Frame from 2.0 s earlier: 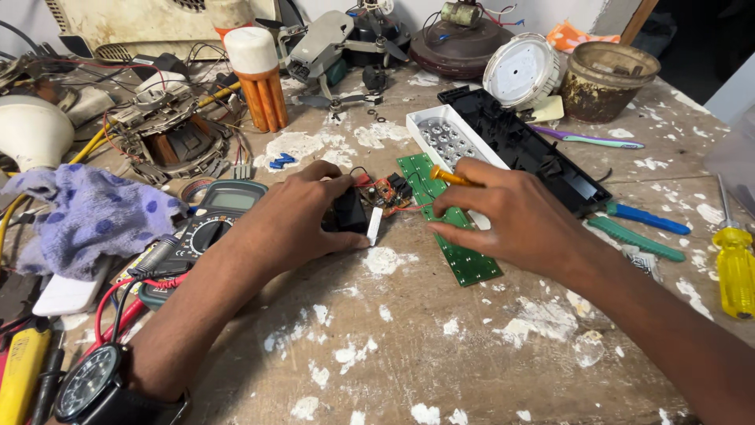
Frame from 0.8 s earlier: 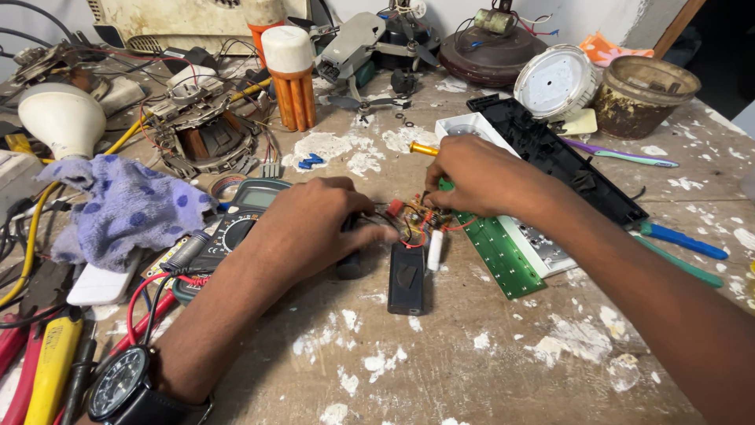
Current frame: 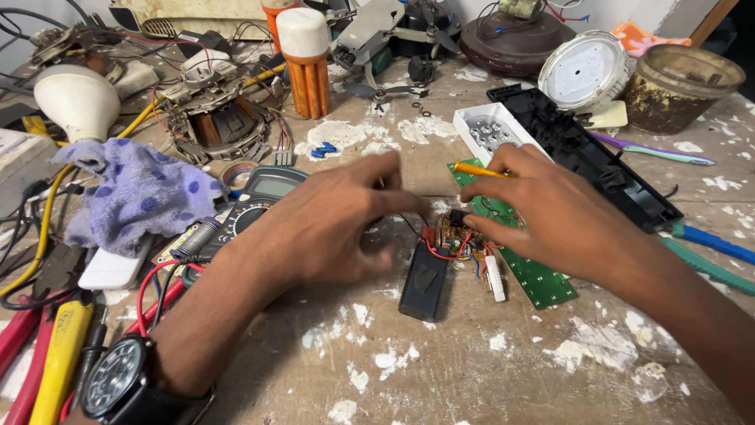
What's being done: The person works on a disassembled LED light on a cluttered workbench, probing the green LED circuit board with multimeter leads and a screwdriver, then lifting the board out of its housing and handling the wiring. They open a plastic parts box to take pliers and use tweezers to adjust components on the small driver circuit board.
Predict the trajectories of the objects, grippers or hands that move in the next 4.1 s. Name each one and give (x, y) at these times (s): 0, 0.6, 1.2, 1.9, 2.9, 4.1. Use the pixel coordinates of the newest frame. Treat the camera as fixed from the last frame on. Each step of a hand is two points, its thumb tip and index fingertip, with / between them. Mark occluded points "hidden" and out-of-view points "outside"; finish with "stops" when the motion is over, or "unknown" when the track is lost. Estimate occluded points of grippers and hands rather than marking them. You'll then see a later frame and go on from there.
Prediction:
orange precision screwdriver: (486, 172) (485, 214) (496, 216) (499, 208) (534, 194) (508, 214)
black rectangular battery with red wire: (423, 282) (424, 280) (404, 257) (397, 261) (419, 258) (410, 283)
black rectangular battery with black wires: (365, 217) (372, 197) (372, 197) hidden hidden hidden
small brown driver circuit board with wires: (454, 237) (458, 233) (457, 236) (468, 244) (471, 243) (452, 237)
left hand: (380, 255)/(418, 212) (441, 349)/(400, 252) (390, 287)/(437, 226) (384, 284)/(434, 214) (413, 257)/(451, 189) (405, 288)/(443, 185)
right hand: (469, 228)/(468, 197) (466, 280)/(459, 247) (481, 291)/(481, 270) (451, 252)/(454, 227) (472, 260)/(467, 226) (466, 296)/(469, 261)

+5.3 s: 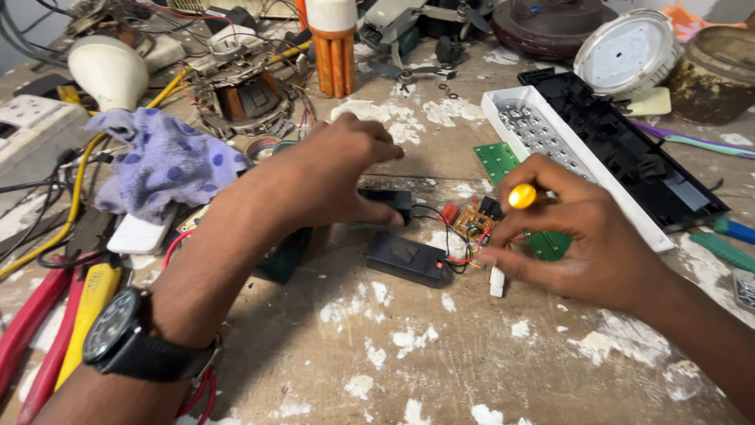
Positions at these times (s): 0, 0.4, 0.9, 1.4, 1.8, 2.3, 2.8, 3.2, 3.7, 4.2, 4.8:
orange precision screwdriver: (531, 198) (580, 154) (564, 155) (579, 165) (612, 148) (608, 142) (605, 156) (602, 154) (593, 155) (596, 148) (589, 155)
black rectangular battery with black wires: (385, 204) (405, 180) (449, 188) (463, 192) (466, 192) (457, 187) (462, 192) stops
small brown driver circuit board with wires: (475, 222) (488, 217) (514, 215) stops
left hand: (396, 222)/(404, 155) (404, 207)/(427, 170) (430, 208)/(453, 168) (445, 211)/(459, 170) (446, 215)/(465, 171) (440, 208)/(458, 162) (443, 214)/(468, 166) stops
right hand: (487, 269)/(494, 249) (512, 210)/(509, 185) (488, 210)/(493, 179) (490, 210)/(498, 187) (501, 212)/(518, 182) (563, 171)/(708, 38) (601, 138)/(651, 129) (594, 136)/(640, 133) (593, 137)/(643, 123) (617, 125)/(640, 115) (596, 137)/(638, 120)

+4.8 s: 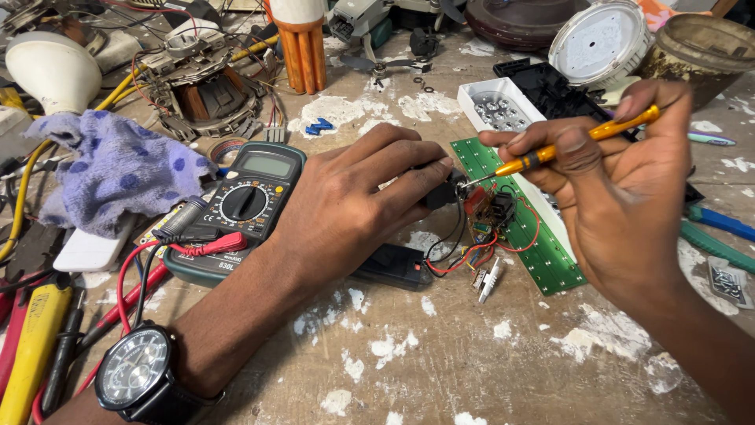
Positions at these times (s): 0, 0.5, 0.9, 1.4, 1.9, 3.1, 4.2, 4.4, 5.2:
orange precision screwdriver: (564, 148) (565, 146) (573, 143) (557, 149) (542, 158) (582, 153) (572, 189) (572, 183) (585, 218)
black rectangular battery with black wires: (440, 192) (438, 192) (438, 191) (437, 191) (442, 195) (435, 184) (435, 177) (436, 179) (440, 182)
left hand: (421, 217)/(441, 167) (419, 217)/(440, 170) (420, 216)/(439, 169) (416, 217)/(440, 171) (423, 216)/(445, 169) (428, 207)/(439, 160) (428, 205)/(432, 152) (429, 206)/(433, 155) (431, 208)/(437, 157)
right hand: (570, 129)/(611, 110) (567, 127)/(615, 108) (581, 120)/(626, 106) (557, 132)/(606, 118) (555, 131)/(579, 127) (575, 137)/(626, 141) (527, 182)/(593, 171) (532, 175)/(604, 156) (541, 196)/(576, 199)

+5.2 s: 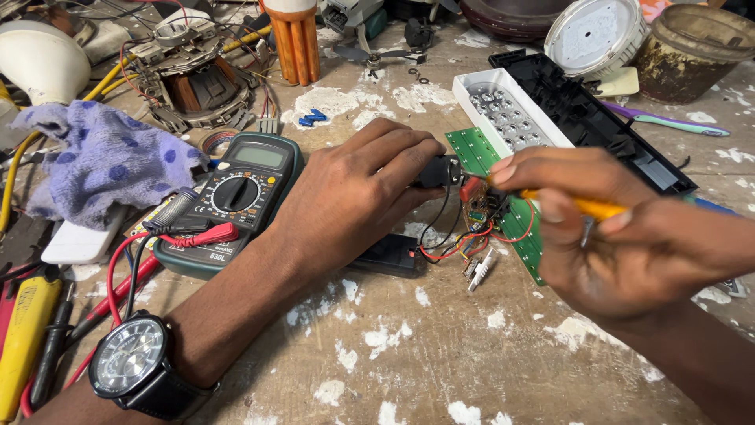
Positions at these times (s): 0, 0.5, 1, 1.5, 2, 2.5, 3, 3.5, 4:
orange precision screwdriver: (578, 205) (527, 186) (524, 213) (521, 217) (596, 134) (573, 153) (556, 164) (552, 170) (537, 178)
black rectangular battery with black wires: (434, 172) (435, 174) (449, 182) (459, 188) (435, 171) (431, 169) stops
left hand: (425, 199)/(431, 148) (426, 200)/(433, 146) (415, 201)/(443, 150) (423, 194)/(452, 155) (438, 197)/(433, 143) (435, 196)/(430, 149) (438, 202)/(435, 152) (437, 202)/(433, 153) (434, 203)/(431, 158)
right hand: (535, 183)/(569, 186) (500, 186)/(490, 141) (476, 184)/(481, 165) (474, 189)/(484, 180) (577, 120)/(546, 138) (551, 147)/(537, 146) (527, 171)/(515, 156) (509, 176)/(515, 157) (496, 180)/(503, 163)

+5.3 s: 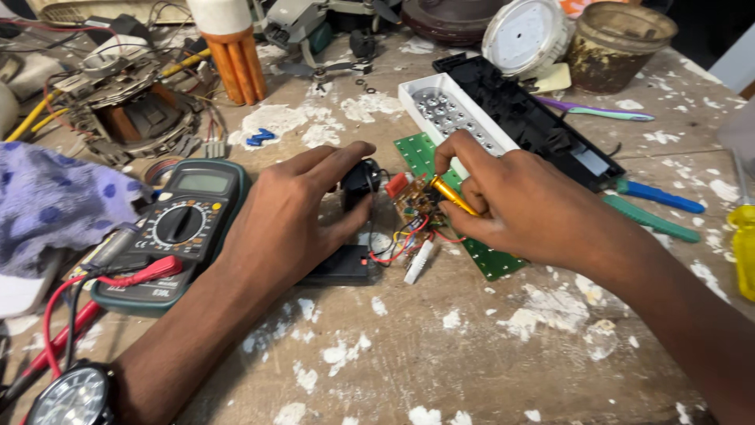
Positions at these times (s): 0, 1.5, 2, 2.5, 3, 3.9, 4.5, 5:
orange precision screwdriver: (458, 201) (470, 244) stops
left hand: (364, 205)/(368, 148) (432, 225)/(456, 182) outside outside outside outside (749, 215)/outside outside
right hand: (440, 218)/(442, 170) (626, 140)/(663, 93) outside outside outside outside (705, 201)/(669, 185) outside

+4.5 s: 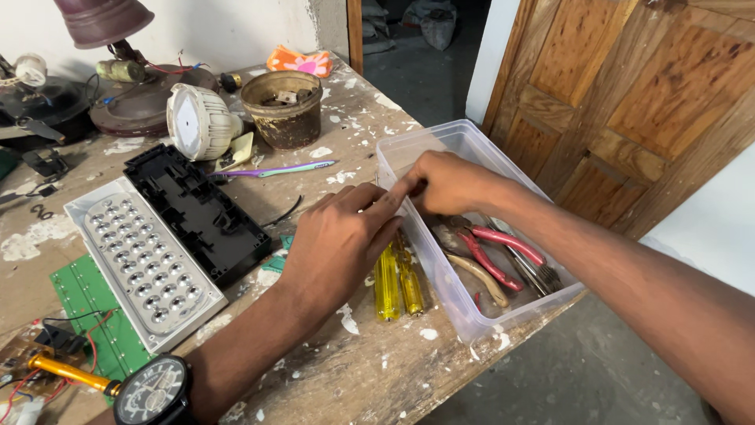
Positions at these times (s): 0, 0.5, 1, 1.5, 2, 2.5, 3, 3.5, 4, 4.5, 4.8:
long metal tweezers: hidden (436, 198) (391, 166) (248, 208) (101, 229) (134, 202) (117, 257) (130, 257) (114, 268) (139, 267) (131, 281)
left hand: (396, 228)/(406, 188) (397, 219)/(395, 176) (411, 180)/(423, 182) (243, 204)/(280, 223) (43, 334)/(53, 308) outside outside/(1, 310) outside/(1, 317) (6, 368)/(8, 320) outside outside/(1, 332)
right hand: (415, 207)/(394, 199) (429, 139)/(421, 149) (376, 108)/(368, 75) (283, 217)/(229, 188) (99, 248)/(45, 225) (106, 224)/(116, 216) (107, 275)/(104, 260) (111, 275)/(114, 260) (91, 291)/(87, 278) (117, 289)/(117, 273) (106, 306)/(105, 284)

